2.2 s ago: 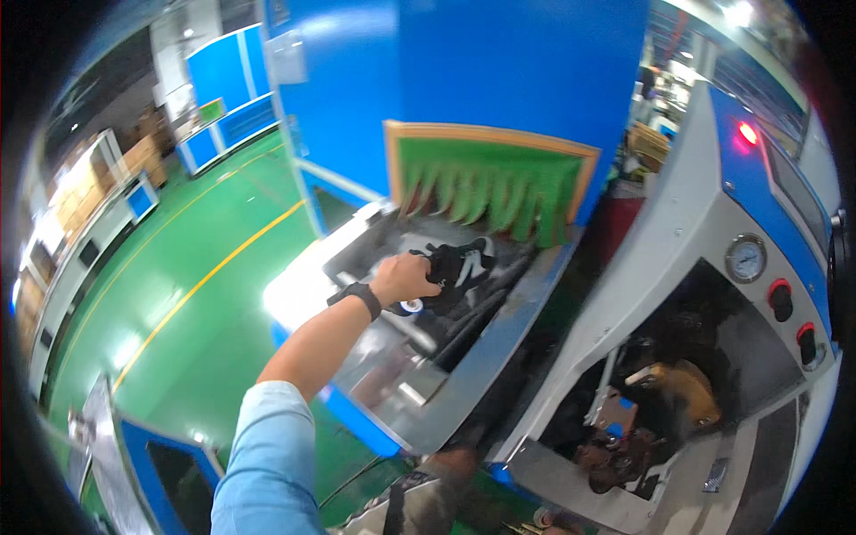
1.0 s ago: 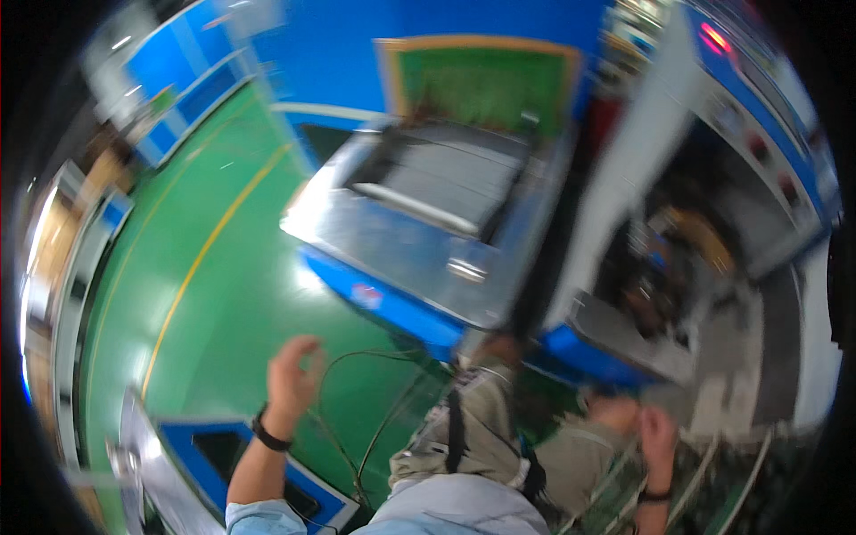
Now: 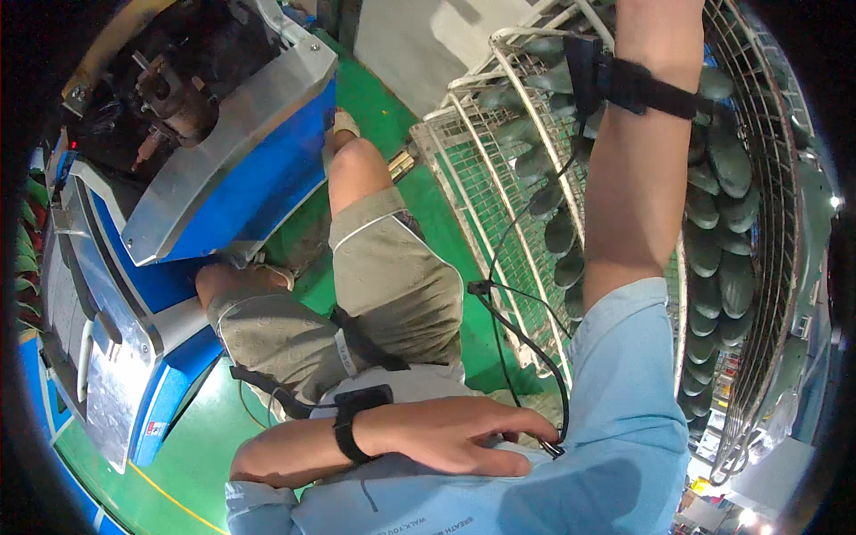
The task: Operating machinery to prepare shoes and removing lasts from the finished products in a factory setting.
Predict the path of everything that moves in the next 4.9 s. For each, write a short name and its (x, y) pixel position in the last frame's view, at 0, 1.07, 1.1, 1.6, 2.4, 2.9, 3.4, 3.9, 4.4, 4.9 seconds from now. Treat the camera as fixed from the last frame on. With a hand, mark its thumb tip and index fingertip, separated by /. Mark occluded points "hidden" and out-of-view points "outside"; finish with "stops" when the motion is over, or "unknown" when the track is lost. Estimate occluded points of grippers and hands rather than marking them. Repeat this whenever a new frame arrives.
black binder clip: (551, 448) (555, 442) (555, 442) (555, 442) hidden hidden (511, 432) (516, 431) (521, 429) hidden
left hand: (523, 463)/(544, 438) (507, 372)/(506, 370) (498, 372)/(498, 371) (418, 347)/(424, 332) (476, 351)/(467, 334) (449, 406)/(459, 392) (458, 449)/(488, 437) (505, 451)/(539, 430) (519, 443)/(537, 421) (449, 365)/(472, 330)

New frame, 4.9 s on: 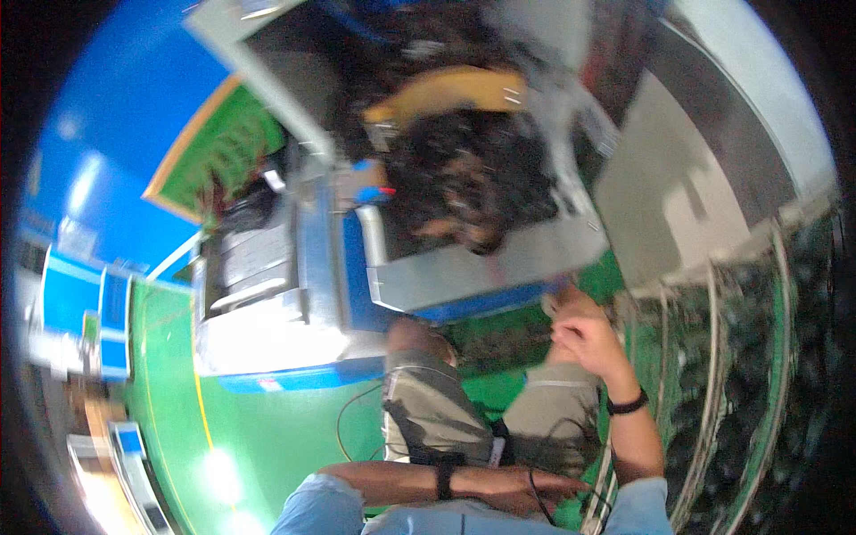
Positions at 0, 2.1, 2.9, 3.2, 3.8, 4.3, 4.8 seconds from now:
black sneaker with white logo: (247, 211) (462, 408) (477, 466) (459, 386) (353, 159) (402, 163) (425, 147)
green shoe last: hidden hidden (494, 366) (504, 271) hidden hidden hidden
left hand: (551, 503)/(580, 486) (482, 452)/(456, 399) (477, 434)/(473, 419) (459, 380)/(477, 381) (515, 415)/(520, 414) (509, 397)/(516, 398) (467, 377)/(472, 375)
right hand: (559, 335)/(558, 328) (527, 366)/(512, 345) (553, 414)/(549, 363) (584, 352)/(614, 230) (452, 140)/(466, 52) (466, 118)/(454, 43) (493, 143)/(507, 38)

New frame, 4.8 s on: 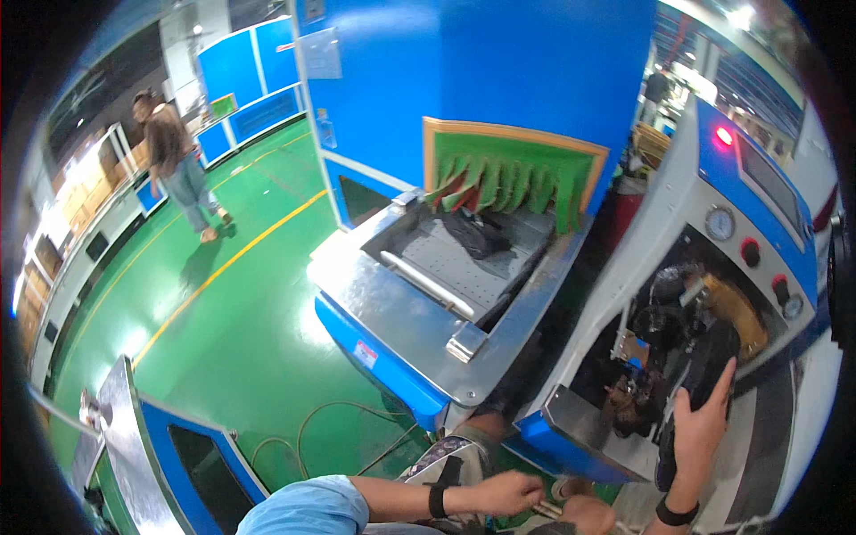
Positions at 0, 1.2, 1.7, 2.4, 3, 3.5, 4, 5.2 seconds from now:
black sneaker with white logo: (698, 391) (590, 506) (531, 508) (523, 499) (516, 519) (390, 291) (392, 269) (392, 269)
black sneaker with white logo: (475, 234) (475, 234) (475, 234) (475, 234) (475, 234) (475, 234) (475, 234) (501, 528)
green shoe last: hidden (667, 417) (672, 419) outside hidden hidden hidden hidden
left hand: (541, 495)/(536, 496) (574, 452)/(589, 472) (534, 520)/(515, 489) (498, 494)/(511, 477) (492, 502)/(500, 491) (343, 300)/(343, 281) (477, 238)/(455, 254) (477, 505)/(481, 479)
right hand: (688, 394)/(737, 355) outside/(619, 524) (685, 434)/(673, 412) outside (651, 507)/(641, 496) outside (577, 522)/(576, 522) outside/(531, 505)

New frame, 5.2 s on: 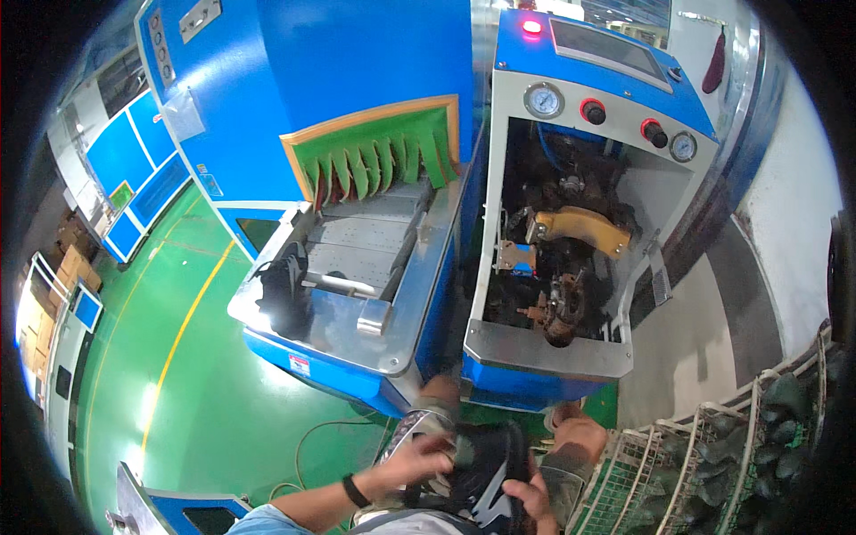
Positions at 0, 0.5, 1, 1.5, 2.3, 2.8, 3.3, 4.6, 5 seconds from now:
black sneaker with white logo: (284, 290) (284, 290) (284, 290) (284, 290) (284, 290) (284, 290) hidden (157, 484) hidden
black sneaker with white logo: (490, 477) (557, 438) (603, 267) (591, 270) (550, 430) (506, 464) (508, 449) (182, 483) hidden
green shoe last: (463, 452) (543, 410) (585, 257) (586, 273) (588, 297) (586, 289) (647, 473) hidden hidden
left hand: (450, 463)/(450, 438) (512, 469)/(508, 472) (568, 368)/(557, 382) (553, 349)/(554, 360) (487, 370)/(539, 393) (476, 457)/(476, 447) (460, 459)/(461, 447) (194, 512)/(184, 512) (139, 517)/(141, 520)
right hand: (504, 484)/(513, 445) (584, 449)/(576, 414) (624, 280)/(643, 220) (599, 259)/(616, 213) (543, 469)/(564, 421) (593, 312)/(598, 273) (641, 498)/(639, 483) (543, 415)/(544, 418) (553, 401)/(553, 404)

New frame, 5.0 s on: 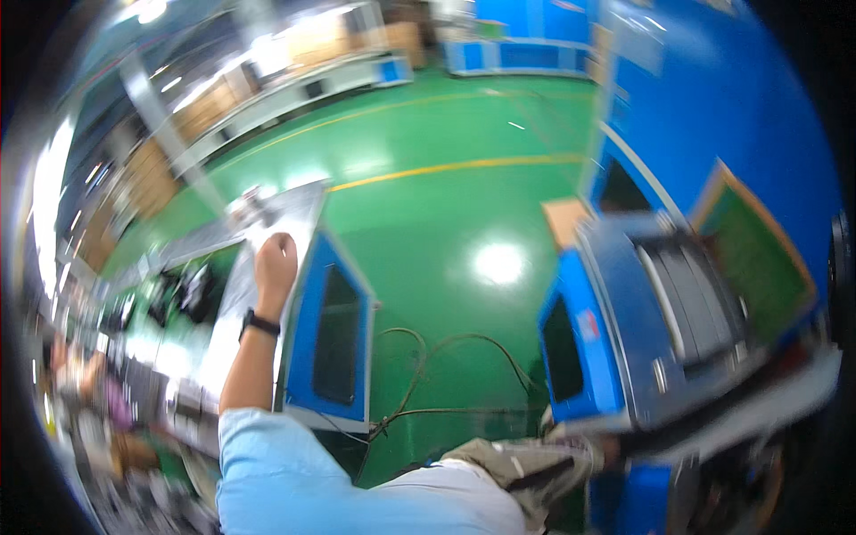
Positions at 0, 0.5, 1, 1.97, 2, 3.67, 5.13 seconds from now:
left hand: (287, 244)/(282, 246) outside outside outside outside outside outside

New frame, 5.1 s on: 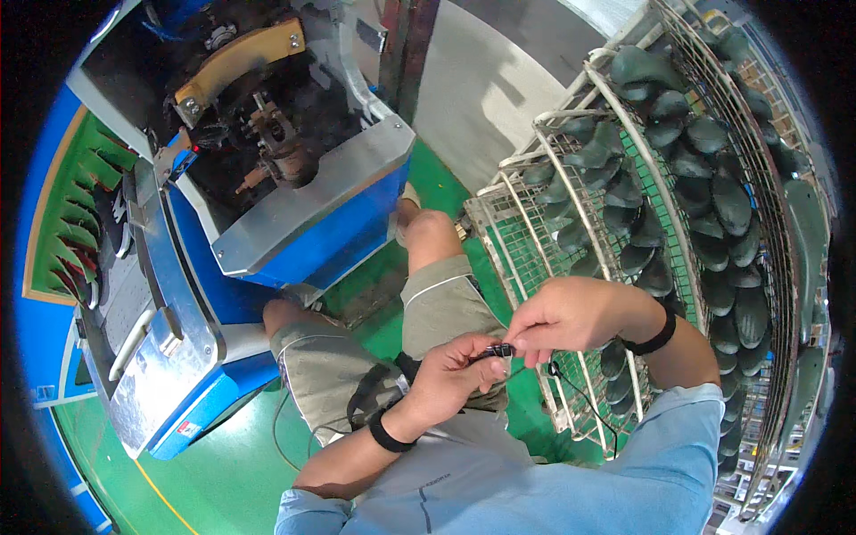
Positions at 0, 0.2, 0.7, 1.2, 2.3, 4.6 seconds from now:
black binder clip: (500, 350) (499, 347) (524, 391) hidden (573, 405) (552, 428)
left hand: (498, 362)/(503, 349) (496, 358)/(503, 347) (523, 406)/(527, 392) (594, 462)/(603, 452) (564, 418)/(576, 398) (539, 436)/(546, 422)
right hand: (523, 347)/(518, 346) (530, 346)/(524, 347) (535, 315)/(525, 301) unknown

